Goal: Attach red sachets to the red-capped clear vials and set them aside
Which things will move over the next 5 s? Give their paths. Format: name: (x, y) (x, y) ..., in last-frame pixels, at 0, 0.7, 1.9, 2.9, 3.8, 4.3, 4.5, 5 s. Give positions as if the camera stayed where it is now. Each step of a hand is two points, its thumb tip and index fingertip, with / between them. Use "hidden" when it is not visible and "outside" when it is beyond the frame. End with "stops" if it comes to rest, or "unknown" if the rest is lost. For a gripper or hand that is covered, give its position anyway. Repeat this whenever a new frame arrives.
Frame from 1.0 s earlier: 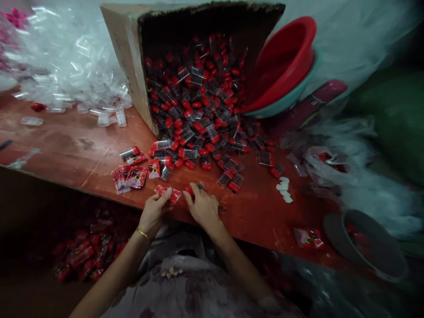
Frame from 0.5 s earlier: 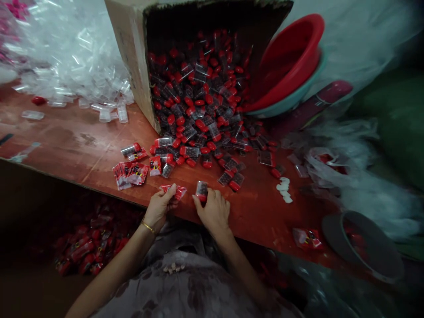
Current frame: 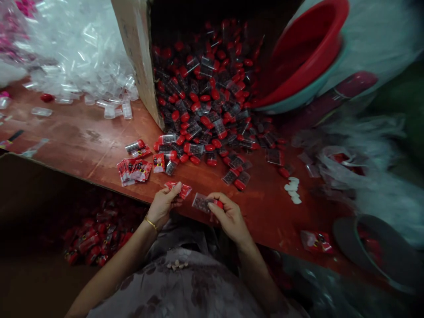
red-capped clear vial: (206, 204) (201, 202) (198, 191) (207, 208) (204, 205) (198, 202) (193, 196) (187, 192)
left hand: (182, 183)/(181, 193) (187, 189)/(184, 196) (194, 201)/(189, 205) (186, 185)/(185, 191) (193, 198)/(191, 194) (192, 194)/(191, 193) (196, 196)/(195, 195) (191, 199)/(192, 202)
right hand: (209, 203)/(206, 203) (203, 201)/(200, 202) (193, 194)/(197, 191) (207, 204)/(203, 208) (201, 198)/(196, 202) (194, 194)/(193, 203) (199, 191)/(191, 197) (188, 201)/(186, 186)

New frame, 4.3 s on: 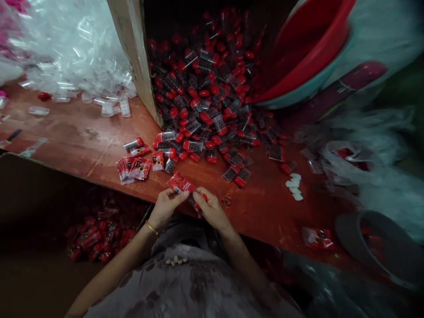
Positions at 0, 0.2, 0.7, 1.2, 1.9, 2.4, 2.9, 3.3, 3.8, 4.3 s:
red printed sachet: (180, 185) (182, 184) (178, 186) (122, 206) hidden hidden hidden hidden hidden hidden
red-capped clear vial: (197, 200) (191, 194) (186, 190) (128, 210) hidden hidden hidden hidden hidden hidden
red printed sachet: (158, 161) (158, 161) (158, 161) (158, 161) (162, 168) (196, 183) (191, 177) (184, 176) (190, 173) (187, 174)
red printed sachet: hidden hidden hidden hidden hidden hidden (203, 167) (191, 168) hidden hidden
left hand: (190, 192)/(189, 191) (194, 194)/(193, 193) (189, 197)/(190, 200) (131, 217)/(132, 216) (159, 174)/(157, 166) (198, 182)/(196, 179) (194, 172)/(190, 174) (188, 168)/(184, 174) (193, 165)/(189, 168) (185, 169)/(185, 172)
right hand: (193, 192)/(192, 201) (197, 188)/(190, 194) (187, 199)/(185, 184) (163, 196)/(164, 186) (168, 170)/(168, 173) (200, 182)/(196, 193) (206, 170)/(203, 178) (197, 166)/(197, 166) (221, 159)/(222, 159) (236, 153)/(251, 158)

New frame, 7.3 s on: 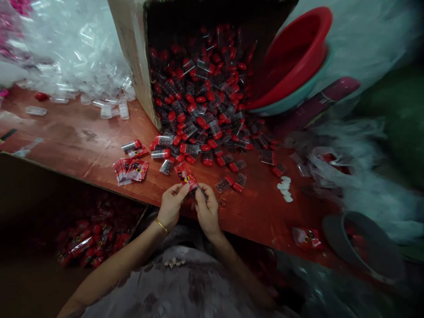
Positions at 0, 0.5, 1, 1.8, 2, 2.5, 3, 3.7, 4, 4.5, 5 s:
red printed sachet: (187, 177) (187, 176) (186, 177) (198, 175) (196, 173) (193, 172) (195, 171) (170, 167) (173, 172) (174, 174) (188, 195)
red-capped clear vial: (200, 191) (198, 193) (199, 193) (208, 193) (207, 191) (204, 187) (203, 186) (199, 192) (201, 190) (203, 187) (203, 187)
left hand: (190, 186)/(190, 187) (194, 188)/(191, 186) (196, 185)/(196, 183) (205, 193)/(206, 188) (200, 189)/(201, 185) (203, 191)/(199, 184) (206, 192)/(208, 192) (173, 164)/(176, 171) (177, 167)/(182, 173) (177, 170)/(181, 175) (193, 198)/(187, 208)
right hand: (198, 190)/(195, 188) (199, 191)/(194, 188) (197, 194)/(192, 190) (209, 193)/(205, 188) (207, 194)/(204, 187) (204, 190)/(201, 185) (210, 188)/(207, 187) (203, 191)/(201, 189) (205, 190)/(201, 189) (201, 191)/(202, 185) (197, 190)/(194, 179)

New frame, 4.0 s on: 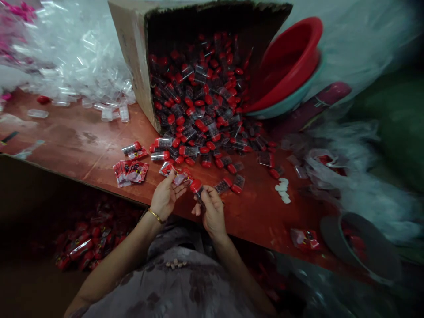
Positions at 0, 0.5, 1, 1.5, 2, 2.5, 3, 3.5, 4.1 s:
red printed sachet: (172, 173) (173, 176) (187, 196) (179, 193) (176, 194) (178, 191) (176, 192) stops
red-capped clear vial: (199, 191) (202, 189) (202, 188) (204, 184) (203, 189) (202, 193) (198, 201) (189, 196) (184, 195)
left hand: (176, 168)/(181, 174) (176, 171)/(181, 177) (192, 199)/(186, 209) (179, 194)/(178, 194) (176, 188)/(177, 193) (176, 186)/(175, 188) (178, 188)/(175, 189) (184, 191)/(182, 191) (186, 194)/(187, 194)
right hand: (203, 191)/(200, 190) (200, 192)/(201, 187) (196, 191)/(193, 180) (195, 191)/(186, 196) (207, 188)/(199, 182) (204, 200)/(206, 195) (198, 205)/(200, 203) (186, 200)/(186, 193) (181, 200)/(179, 191)

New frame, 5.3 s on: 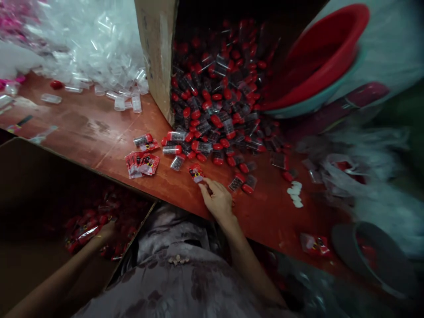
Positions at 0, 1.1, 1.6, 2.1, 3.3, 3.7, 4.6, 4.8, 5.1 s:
red printed sachet: (196, 174) (201, 183) (200, 177) (198, 179) (203, 176) (203, 173) (197, 174) (197, 174) (205, 188)
red-capped clear vial: (237, 182) (237, 182) (240, 181) (229, 193) (218, 192) (215, 188) (213, 188) stops
left hand: (129, 227)/(118, 228) (205, 186)/(203, 182) (202, 175)/(199, 177) (200, 176)/(198, 181) (212, 193)/(205, 185) (210, 183)/(211, 184) (210, 183)/(212, 184) (212, 182)/(213, 180) (211, 197)/(209, 201)
right hand: (200, 185)/(199, 178) (206, 185)/(201, 193) (227, 179)/(236, 179) (230, 196)/(225, 194) (214, 194)/(208, 192) (214, 192)/(207, 188) (211, 190)/(204, 188) (209, 190)/(203, 187) (215, 188)/(213, 179)

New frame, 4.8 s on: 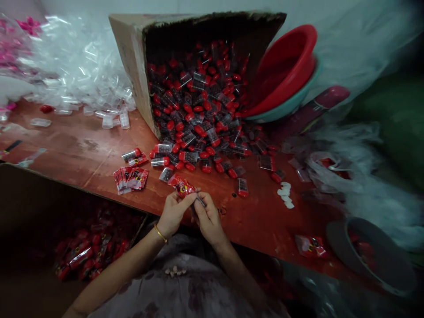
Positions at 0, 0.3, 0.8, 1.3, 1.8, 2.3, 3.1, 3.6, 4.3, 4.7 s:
red printed sachet: (182, 185) (191, 199) (182, 181) (189, 187) (172, 189) hidden hidden hidden hidden hidden
red-capped clear vial: (198, 198) (197, 198) (195, 201) (198, 198) (183, 198) hidden hidden hidden hidden hidden
red-capped clear vial: (242, 187) (242, 187) (242, 187) (242, 187) (242, 187) (229, 188) (208, 189) stops
red printed sachet: hidden hidden hidden hidden hidden hidden (141, 176) (175, 186) (189, 182) (180, 190)
left hand: (195, 192)/(198, 190) (199, 207)/(197, 211) (198, 194)/(199, 192) (201, 190)/(208, 192) (183, 194)/(185, 191) (91, 217)/(89, 209) (154, 180)/(155, 174) (177, 187)/(177, 185) (160, 170)/(146, 154) (184, 187)/(182, 189)
right hand: (196, 201)/(191, 197) (198, 199)/(195, 189) (202, 206)/(195, 207) (200, 203)/(195, 211) (187, 198)/(184, 207) (215, 183)/(219, 175) (188, 189)/(184, 184) (180, 186)/(182, 197) (194, 182)/(195, 194) (187, 188)/(184, 194)

